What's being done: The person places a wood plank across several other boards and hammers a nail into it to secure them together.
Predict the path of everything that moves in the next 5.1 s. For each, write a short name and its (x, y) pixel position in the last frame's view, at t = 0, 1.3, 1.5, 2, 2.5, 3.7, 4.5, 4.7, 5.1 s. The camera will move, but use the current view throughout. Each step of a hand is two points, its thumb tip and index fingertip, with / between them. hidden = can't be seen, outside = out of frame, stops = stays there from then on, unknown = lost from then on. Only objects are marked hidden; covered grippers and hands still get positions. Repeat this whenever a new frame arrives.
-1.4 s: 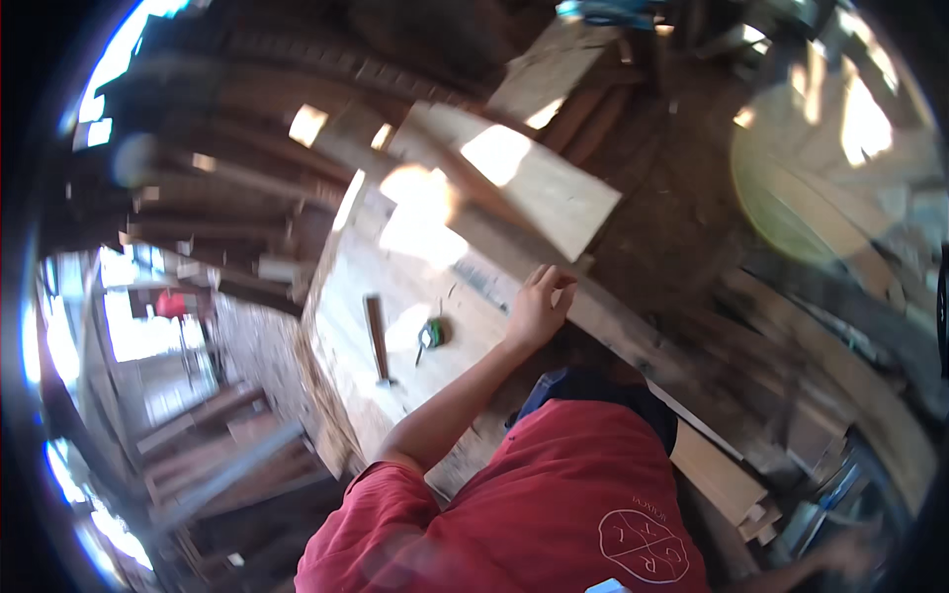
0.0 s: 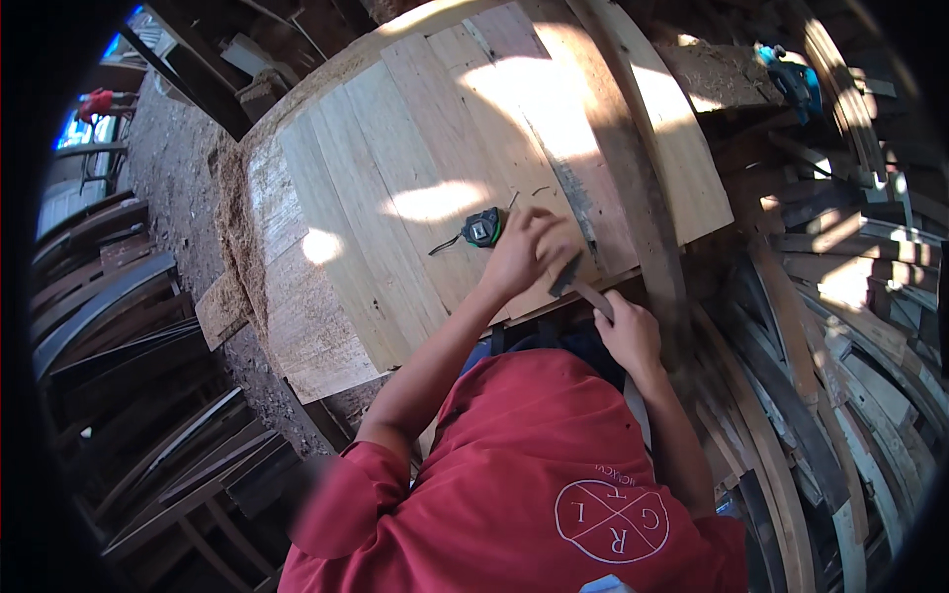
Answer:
hammer with wooden handle: (583, 289) (626, 304) (624, 303) (614, 292) (602, 255) (588, 240) (589, 242) (585, 226) (520, 159)
small metal nail: (543, 190) hidden hidden (558, 217) (560, 215) (563, 217) (563, 215) (558, 223) (539, 235)
left hand: (560, 243)/(559, 225) (546, 205)/(549, 195) (550, 208)/(552, 200) (543, 246)/(555, 215) (544, 247)/(550, 218) (546, 250)/(549, 227) (547, 250)/(555, 219) (541, 249)/(551, 220) (528, 259)/(537, 239)
right hand: (600, 312)/(612, 310) (613, 324)/(623, 317) (610, 324)/(621, 314) (608, 316)/(618, 302) (597, 296)/(609, 269) (601, 290)/(596, 252) (599, 293)/(596, 253) (592, 285)/(593, 241) (591, 224)/(620, 182)

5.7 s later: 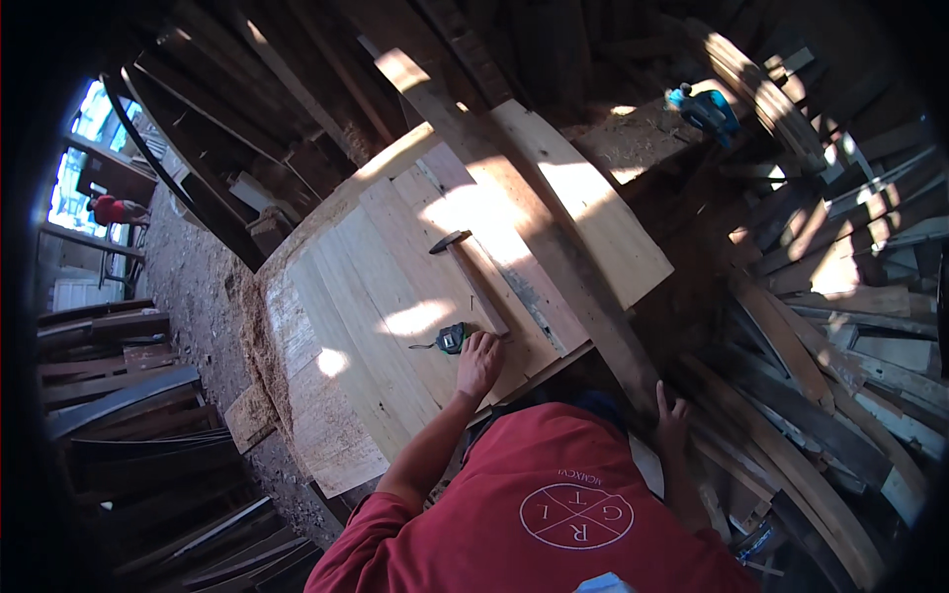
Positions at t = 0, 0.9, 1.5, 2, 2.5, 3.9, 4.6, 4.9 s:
long dark wooden plank: (571, 259) (573, 303) (571, 310) (570, 301) (556, 283) (492, 230) stops
short wide dark board: hidden hidden hidden hidden hidden (410, 87) (428, 112) (437, 109)
left hand: (501, 355)/(500, 342) (453, 335)/(454, 324) (508, 288)/(507, 282) (523, 258)/(520, 253) (364, 317)/(358, 318) (400, 213)/(395, 209) (407, 217)/(402, 213) (408, 218)/(404, 212)
right hand: (652, 423)/(662, 384) (652, 455)/(664, 407) (653, 449)/(664, 400) (653, 446)/(665, 397) (654, 444)/(664, 395) (535, 142)/(529, 125) (421, 93)/(414, 70) (410, 93)/(421, 80)

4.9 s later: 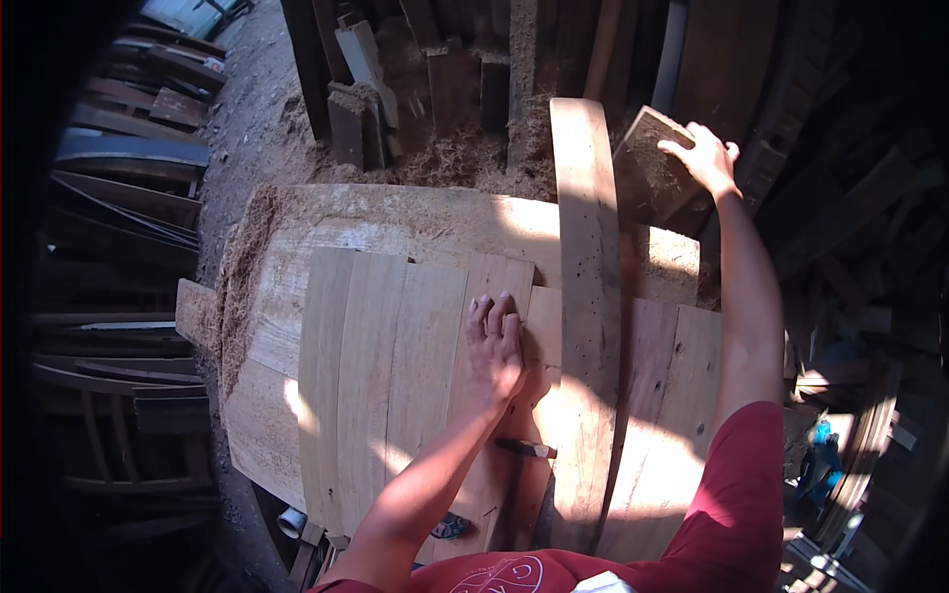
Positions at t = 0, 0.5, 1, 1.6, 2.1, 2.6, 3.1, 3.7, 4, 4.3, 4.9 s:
long dark wooden plank: (590, 371) (590, 371) (590, 371) (590, 371) (590, 371) (539, 489) (557, 473) (566, 460) (562, 449) (552, 456) (563, 454)
panel of pale joined boards: (519, 408) (519, 408) (519, 408) (519, 408) (519, 408) (519, 408) (519, 408) (519, 408) (519, 408) (519, 408) (507, 428)
short wide dark board: (657, 170) (600, 87) (518, 4) (457, 97) (457, 97) hidden hidden hidden hidden hidden hidden
left hand: (509, 335)/(511, 317) (526, 327)/(525, 303) (536, 328)/(535, 304) (521, 328)/(520, 311) (509, 309)/(508, 292) (524, 337)/(529, 321) (602, 355)/(600, 347) (609, 359)/(613, 356) (613, 377)/(620, 368) stops

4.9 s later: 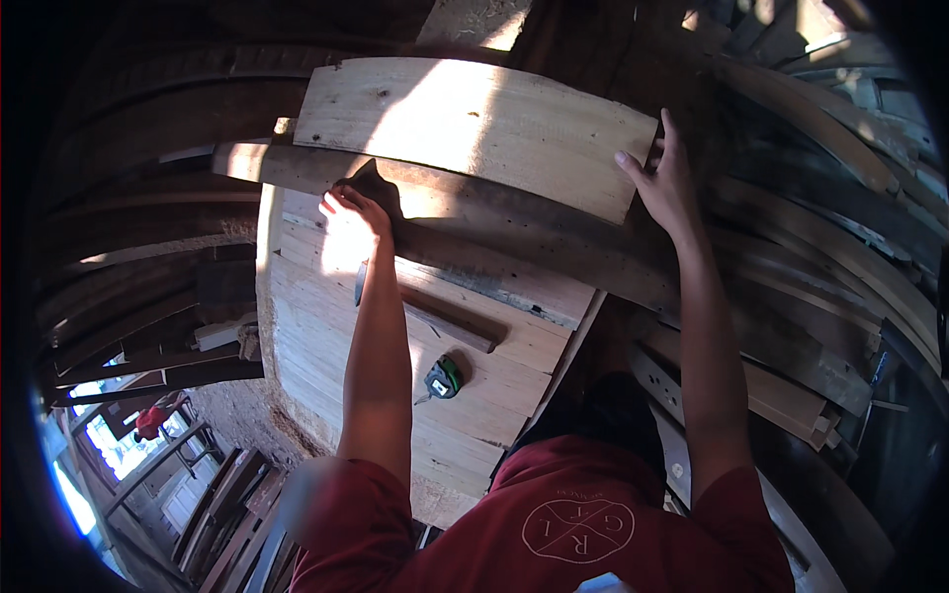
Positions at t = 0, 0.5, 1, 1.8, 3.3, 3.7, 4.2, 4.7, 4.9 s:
hammer with wooden handle: (433, 319) (433, 319) (433, 319) (433, 319) (433, 319) (433, 319) (433, 319) (476, 345) (624, 325)
long dark wooden plank: (526, 225) (526, 225) (526, 225) (526, 225) (524, 236) (536, 245) (539, 236) stops
panel of pale joined boards: (442, 279) (435, 274) (420, 288) (443, 278) stops
left hand: (343, 188)/(343, 189) (347, 194)/(341, 192) (365, 211)/(354, 211) (320, 206)/(319, 202) (366, 198)/(352, 187) (365, 192)/(361, 193) (373, 186)/(373, 189) (364, 195)/(365, 196) (374, 197)/(373, 201)
right hand: (620, 157)/(665, 117) (622, 159)/(649, 133) (628, 165)/(652, 140) (586, 196)/(607, 198) (661, 222)/(678, 231) (644, 253)/(679, 270) (538, 316)/(547, 289) (535, 383)/(536, 360) (644, 367)/(653, 338)

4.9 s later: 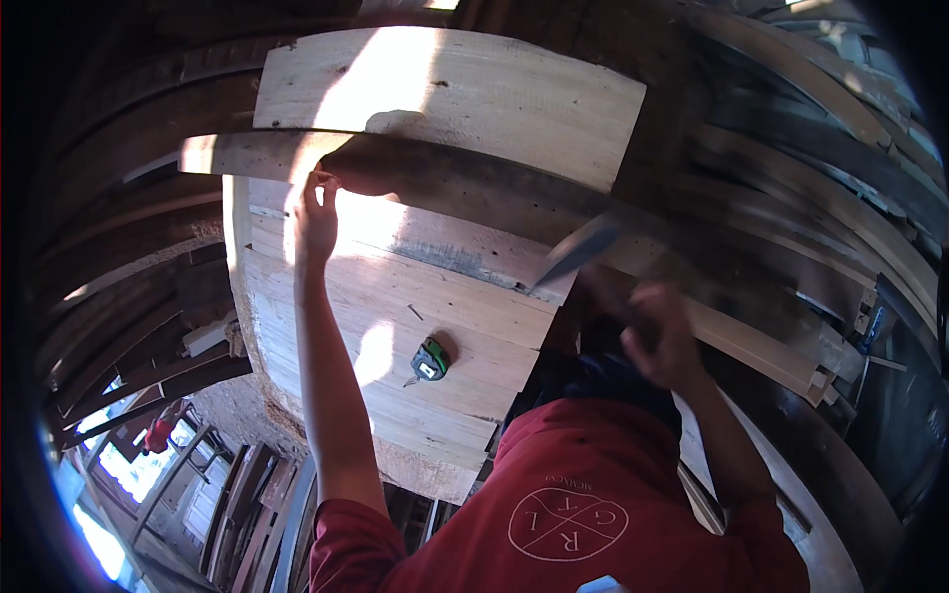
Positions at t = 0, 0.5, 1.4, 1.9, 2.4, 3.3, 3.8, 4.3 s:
hammer with wooden handle: (605, 288) (688, 181) (702, 193) (630, 249) (677, 211) (648, 236) stops
long dark wooden plank: (512, 197) (505, 206) (559, 217) (572, 222) stops
small metal nail: hidden hidden (548, 208) (551, 207) (554, 211) (553, 210) (531, 200) (523, 196)
left hand: (334, 177)/(335, 181) (341, 188)/(340, 185) (542, 220)/(545, 207) (544, 221)/(543, 206) (548, 218)/(548, 209) (544, 218)/(543, 208) (528, 206)/(528, 203) (520, 204)/(523, 202)
right hand: (630, 331)/(638, 300) (679, 246)/(699, 231) (689, 254)/(717, 239) (622, 318)/(639, 296) (661, 266)/(688, 242) (642, 289)/(658, 270) (646, 287)/(659, 278) (645, 293)/(660, 279)

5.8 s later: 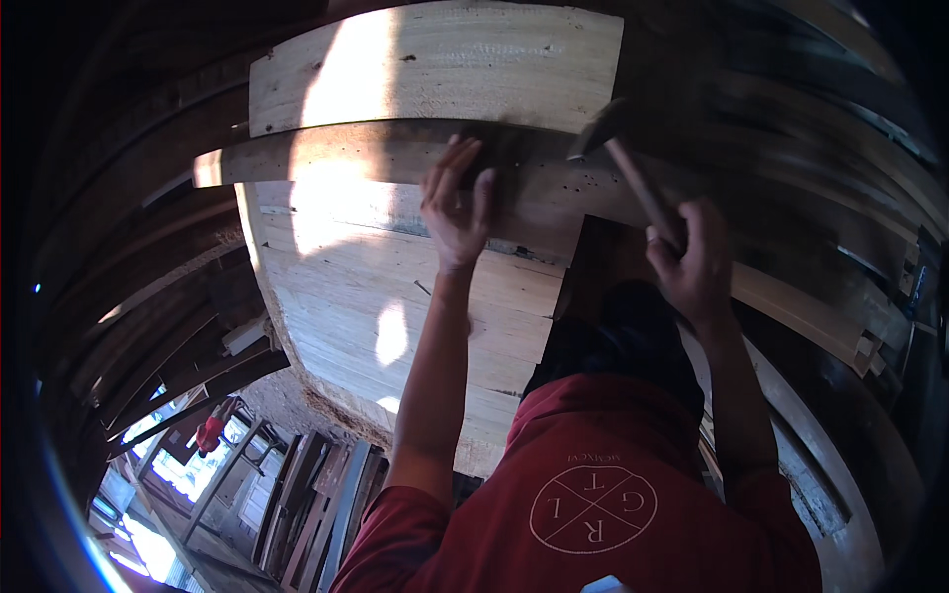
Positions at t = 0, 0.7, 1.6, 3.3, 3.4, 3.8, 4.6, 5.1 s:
hammer with wooden handle: (633, 178) (735, 161) (742, 162) (749, 166) (749, 166) (752, 171) (741, 165) (696, 176)
long dark wooden plank: (541, 166) (533, 170) (526, 170) (503, 166) (504, 167) (511, 163) (528, 178) (526, 177)
left hand: (483, 166)/(473, 147) (301, 164)/(276, 170) (302, 161)/(276, 167) (311, 159)/(282, 165) (312, 159)/(282, 165) (314, 157)/(286, 161) (303, 161)/(276, 166) (305, 157)/(274, 167)
right hand: (662, 230)/(676, 191) (728, 205)/(752, 200) (731, 201)/(754, 202) (742, 210)/(771, 195) (742, 210)/(771, 195) (739, 212)/(768, 195) (731, 205)/(756, 203) (739, 207)/(731, 170)

